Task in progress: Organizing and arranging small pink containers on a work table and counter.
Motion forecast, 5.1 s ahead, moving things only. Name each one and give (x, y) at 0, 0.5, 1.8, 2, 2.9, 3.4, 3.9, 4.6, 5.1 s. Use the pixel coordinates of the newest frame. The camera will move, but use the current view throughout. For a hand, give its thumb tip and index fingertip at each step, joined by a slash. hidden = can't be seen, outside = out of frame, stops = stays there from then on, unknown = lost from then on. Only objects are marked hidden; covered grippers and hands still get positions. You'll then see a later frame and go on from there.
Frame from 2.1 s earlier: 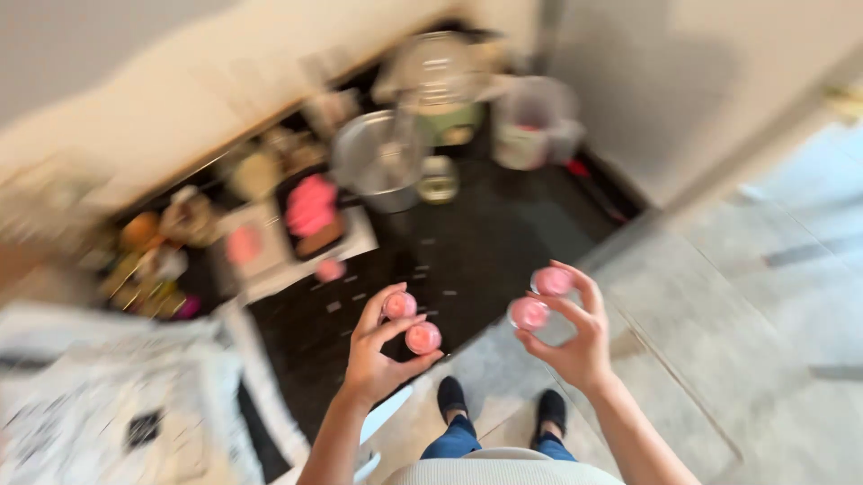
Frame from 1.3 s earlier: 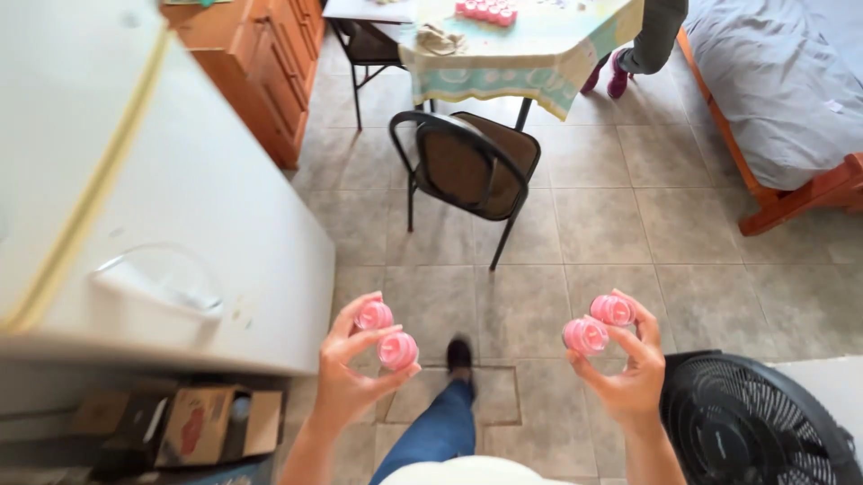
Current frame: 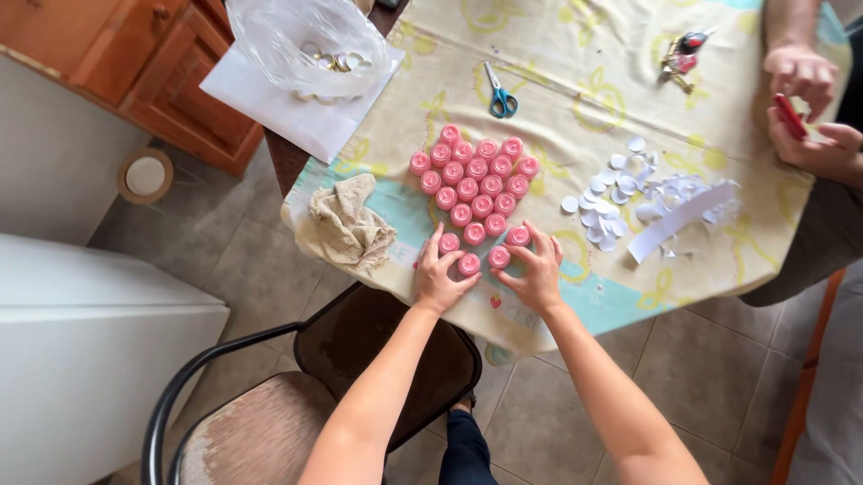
small pink candle jar: outside outside outside outside outside outside outside outside (389, 265)
left hand: (479, 275)/(464, 252) (481, 272)/(435, 232) outside outside outside outside outside outside (400, 273)/(396, 255)
right hand: (493, 270)/(504, 247) (493, 270)/(535, 227) outside outside outside outside outside outside unknown

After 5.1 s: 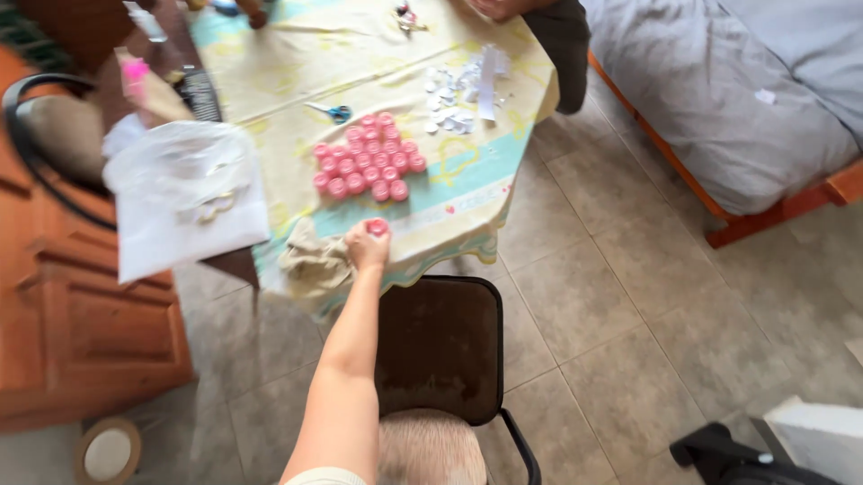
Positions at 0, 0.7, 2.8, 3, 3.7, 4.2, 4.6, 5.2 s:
small pink candle jar: (378, 229) hidden hidden hidden hidden hidden hidden (435, 196)
white ribbon spool with blue label: hidden hidden hidden hidden hidden outside outside (574, 212)
left hand: (389, 230)/(375, 222) (600, 347)/(596, 328) unknown

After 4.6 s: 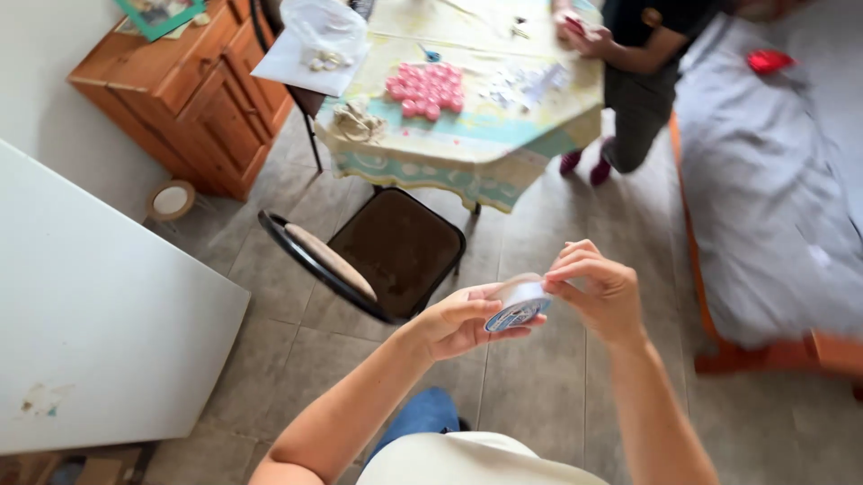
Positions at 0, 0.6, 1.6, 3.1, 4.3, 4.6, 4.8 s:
white ribbon spool with blue label: (518, 303) (497, 115) hidden hidden hidden hidden hidden
left hand: (503, 306)/(535, 288) (498, 110)/(497, 113) (439, 405)/(428, 401) unknown
right hand: (540, 286)/(548, 278) (490, 139)/(504, 93) (366, 216)/(347, 190) unknown

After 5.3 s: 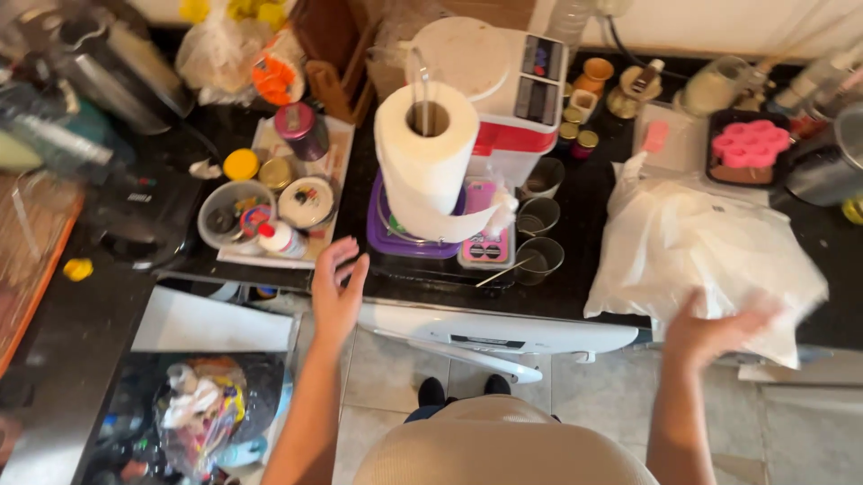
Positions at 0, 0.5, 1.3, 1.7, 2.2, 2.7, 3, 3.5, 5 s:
paper towel roll stacked on purple and pink containers: (429, 164) (429, 164) (428, 163) (421, 168) (417, 143) (569, 150) (648, 149) (633, 160) (651, 199)
left hand: (365, 258)/(350, 242) (370, 264)/(359, 252) (406, 223)/(377, 179) (388, 214)/(370, 184) (382, 210)/(360, 174) (509, 225)/(482, 183) (602, 230)/(565, 196) (618, 231)/(581, 213) (490, 303)/(473, 289)
right hand: (697, 291)/(781, 303) (617, 278)/(633, 241) (478, 230)/(503, 204) (501, 229)/(500, 203) (511, 223)/(512, 199) (641, 236)/(642, 216) (728, 224)/(724, 204) (684, 182)/(682, 167) (595, 297)/(592, 274)

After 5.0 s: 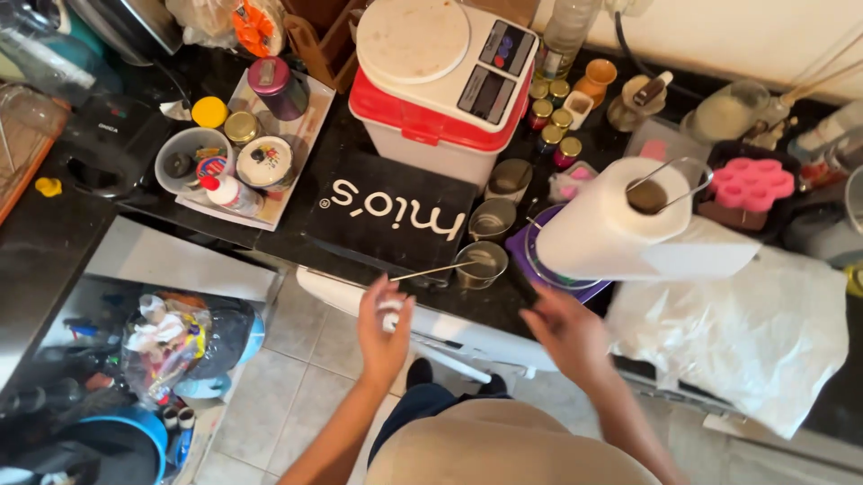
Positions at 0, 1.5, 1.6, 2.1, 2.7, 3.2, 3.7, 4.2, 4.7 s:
black Mio's shoebox: (391, 213) (378, 225) (378, 221) (373, 223) (373, 223) (373, 223) hidden hidden hidden
black metal wick trimmer: hidden hidden (380, 205) (380, 205) (384, 203) (510, 397) outside hidden outside
clear plastic packet: hidden (371, 231) (371, 231) (378, 228) (385, 167) (383, 231) hidden hidden hidden
thin wooden stick: (431, 271) (467, 203) (467, 203) (467, 203) (467, 203) (467, 203) hidden hidden hidden
left hand: (412, 304)/(398, 286) (334, 239)/(314, 218) (332, 240)/(316, 220) (344, 203)/(346, 194) (338, 152)/(336, 149) (330, 294)/(341, 236) outside outside unknown
right hand: (536, 319)/(539, 294) (437, 226)/(443, 207) (445, 198)/(455, 181) (383, 300)/(374, 290) (417, 197)/(420, 201) (536, 431)/(531, 425) outside outside outside

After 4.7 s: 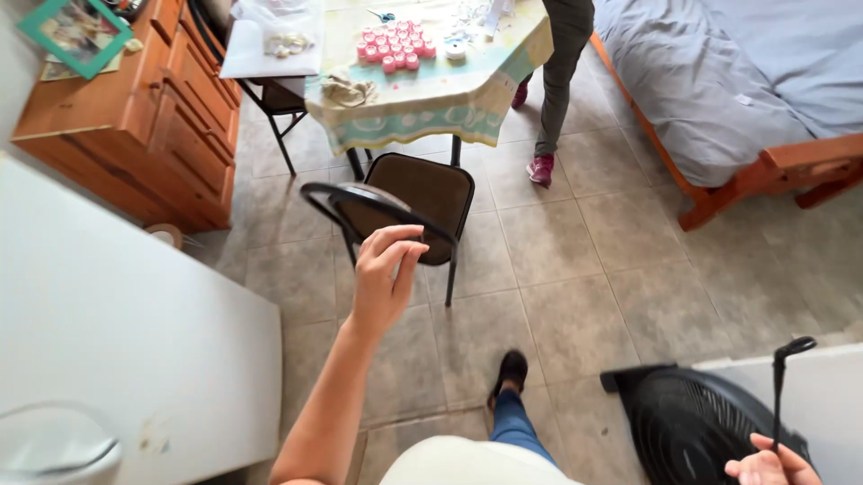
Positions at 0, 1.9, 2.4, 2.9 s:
black metal wick trimmer: (779, 397) outside outside (501, 23)
left hand: (412, 250)/(422, 256) (332, 61)/(329, 63) (328, 64)/(325, 64) (354, 93)/(340, 65)
right hand: (763, 440)/(744, 426) outside unknown

